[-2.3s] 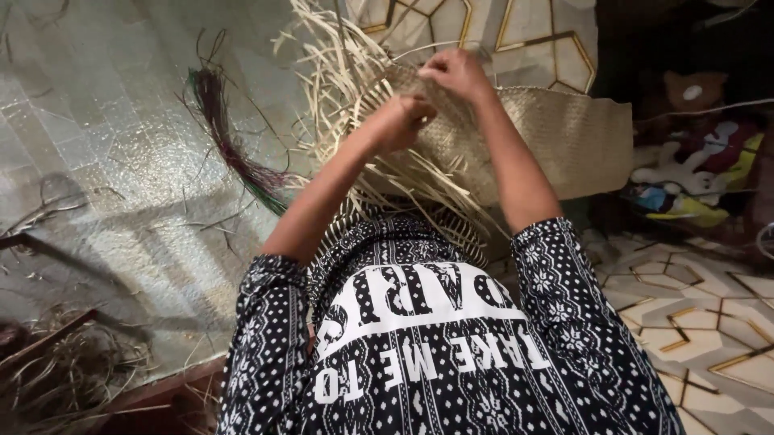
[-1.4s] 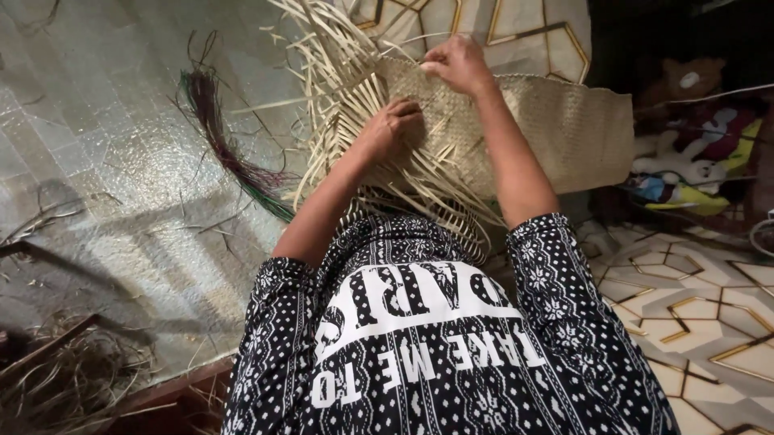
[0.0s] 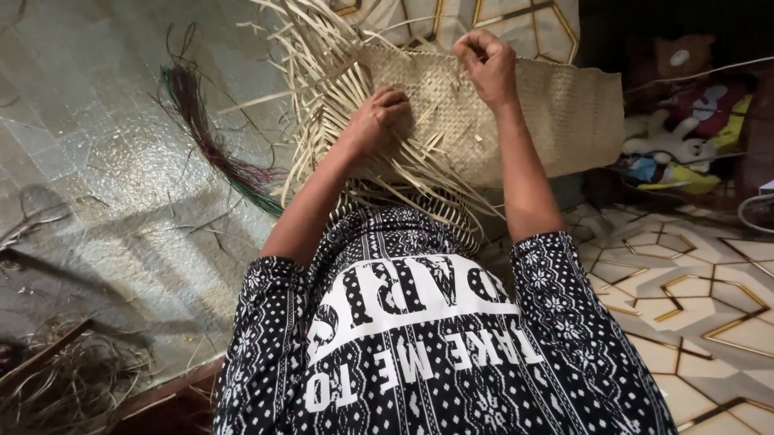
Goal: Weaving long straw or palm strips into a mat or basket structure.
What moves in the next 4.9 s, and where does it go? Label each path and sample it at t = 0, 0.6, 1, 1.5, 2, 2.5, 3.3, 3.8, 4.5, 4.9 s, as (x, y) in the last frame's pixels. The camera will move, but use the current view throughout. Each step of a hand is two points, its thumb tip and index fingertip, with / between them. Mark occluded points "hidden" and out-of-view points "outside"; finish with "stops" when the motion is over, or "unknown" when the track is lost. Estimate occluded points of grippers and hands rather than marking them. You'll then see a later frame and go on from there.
partly woven straw mat with loose strips: (450, 115) (455, 112) (453, 110) (455, 110) (455, 109) (453, 112) (434, 119) (422, 120) (427, 117) (445, 115)
left hand: (402, 131)/(414, 106) (401, 138)/(406, 125) (424, 149)/(415, 150) (430, 141)/(424, 144) (428, 144)/(424, 144) (445, 160)/(441, 147) (326, 82)/(320, 103) (311, 103)/(307, 120) (310, 115)/(317, 127) (311, 118)/(311, 130)
right hand: (454, 45)/(458, 52) (442, 135)/(431, 128) (437, 128)/(437, 118) (439, 130)/(439, 122) (440, 128)/(439, 125) (439, 128)/(438, 126) (351, 67)/(345, 65) (301, 61)/(301, 61) (300, 49)/(305, 41) (301, 80)/(308, 85)

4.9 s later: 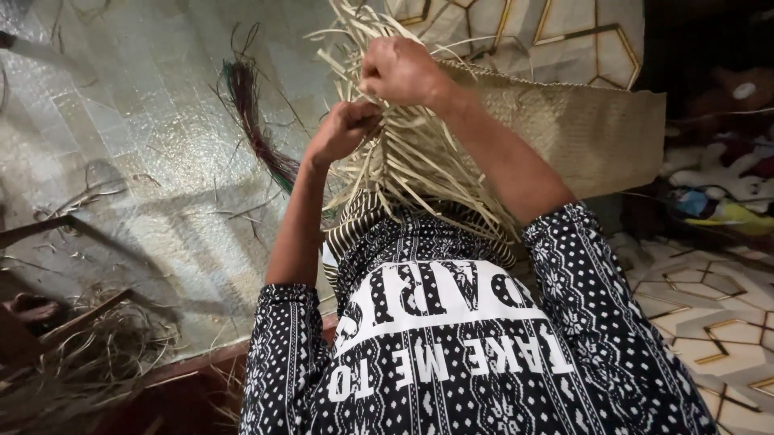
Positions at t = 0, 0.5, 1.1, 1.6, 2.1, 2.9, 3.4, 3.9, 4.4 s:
partly woven straw mat with loose strips: (498, 133) (500, 135) (501, 132) (495, 133) (501, 137) (512, 137) (520, 132) (517, 133) (514, 135)
left hand: (369, 124)/(368, 136) (384, 124)/(383, 130) (388, 111)/(394, 116) (387, 108)/(395, 106) (389, 105)/(393, 116) (396, 101)/(401, 102) (405, 97)/(407, 103) (396, 101)/(402, 106) (403, 95)/(406, 104)
right hand: (365, 88)/(371, 93) (395, 145)/(394, 133) (405, 130)/(408, 130) (385, 90)/(392, 86) (395, 124)/(398, 110) (400, 112)/(409, 115) (412, 105)/(417, 116) (398, 87)/(410, 80) (419, 84)/(421, 102)

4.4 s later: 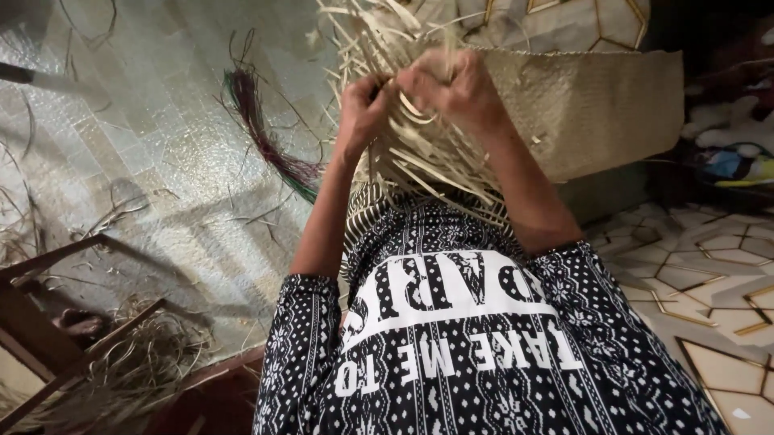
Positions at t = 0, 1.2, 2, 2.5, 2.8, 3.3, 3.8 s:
left hand: (394, 86)/(398, 95) (400, 83)/(402, 98) (405, 84)/(409, 82) (404, 76)/(405, 92) (406, 76)/(413, 84) (412, 78)/(420, 89) (405, 83)/(413, 90)
right hand: (403, 72)/(409, 90) (400, 99)/(410, 96) (377, 71)/(389, 49) (422, 85)/(438, 93) (428, 88)/(433, 89) (414, 42)/(416, 40) (422, 68)/(431, 59)

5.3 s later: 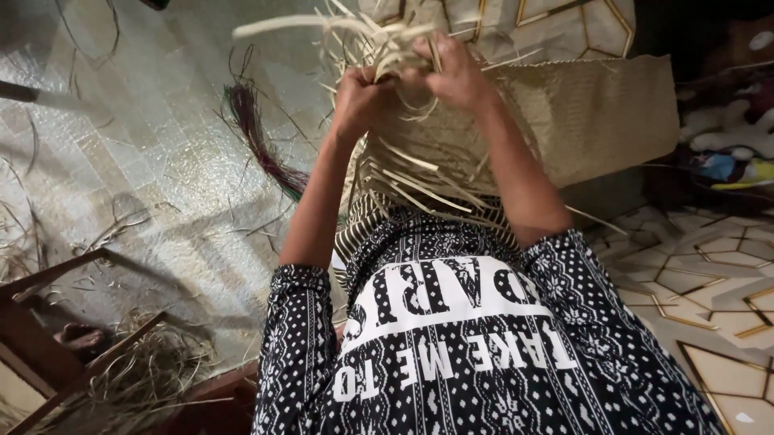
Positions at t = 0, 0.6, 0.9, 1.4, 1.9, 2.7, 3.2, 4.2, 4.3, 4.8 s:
left hand: (396, 84)/(395, 92) (400, 73)/(408, 88) (406, 83)/(399, 97) (248, 29)/(260, 40) (379, 104)/(381, 112) (363, 103)/(364, 93) (396, 54)/(399, 59) (371, 53)/(381, 58) (376, 40)/(373, 60) (400, 61)/(396, 68)
right hand: (420, 72)/(411, 71) (392, 132)/(395, 141) (415, 134)/(419, 83) (437, 150)/(436, 114) (464, 192)/(464, 160) (413, 77)/(407, 58) (408, 71)/(409, 69) (402, 77)/(400, 72) (407, 69)/(405, 66) (404, 66)/(405, 62)

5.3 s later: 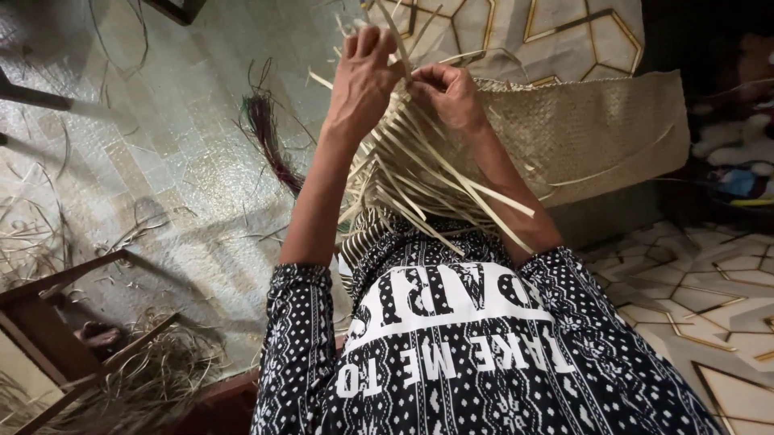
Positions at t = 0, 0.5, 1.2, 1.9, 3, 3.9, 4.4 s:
partly woven straw mat with loose strips: (514, 143) (517, 139) (491, 150) (476, 149) (479, 146) (483, 142) (483, 140)
left hand: (408, 79)/(402, 64) (369, 148)/(367, 143) (366, 142)/(375, 145) (365, 149)/(366, 160) (377, 128)/(385, 130) (382, 132)/(385, 134) (377, 129)/(387, 124)
right hand: (406, 87)/(409, 79) (412, 82)/(414, 70) (416, 43)/(425, 38) (377, 150)/(389, 157) (363, 116)/(361, 106) (390, 116)/(401, 131) (382, 113)/(391, 106)

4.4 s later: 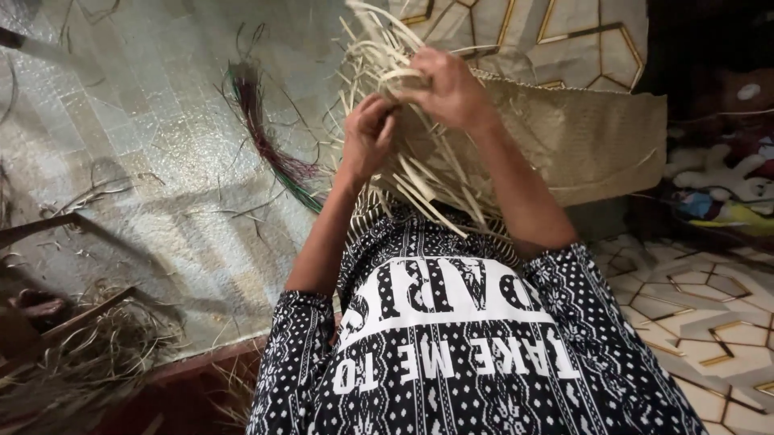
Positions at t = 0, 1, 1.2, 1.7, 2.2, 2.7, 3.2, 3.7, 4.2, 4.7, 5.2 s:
left hand: (390, 112)/(402, 107) (409, 99)/(408, 114) (405, 103)/(411, 109) (408, 89)/(410, 102) (418, 85)/(415, 106) (415, 86)/(421, 88) (421, 81)/(422, 99) (429, 83)/(431, 93) (422, 79)/(430, 89) (430, 84)/(428, 98) (432, 79)/(433, 88)
right hand: (399, 95)/(409, 89) (393, 77)/(398, 70) (405, 89)/(410, 82) (434, 104)/(439, 109) (401, 62)/(412, 66) (426, 101)/(428, 102) (444, 87)/(452, 101) (430, 55)/(447, 57) (437, 92)/(446, 94) (449, 90)/(453, 90) (438, 55)/(438, 36)

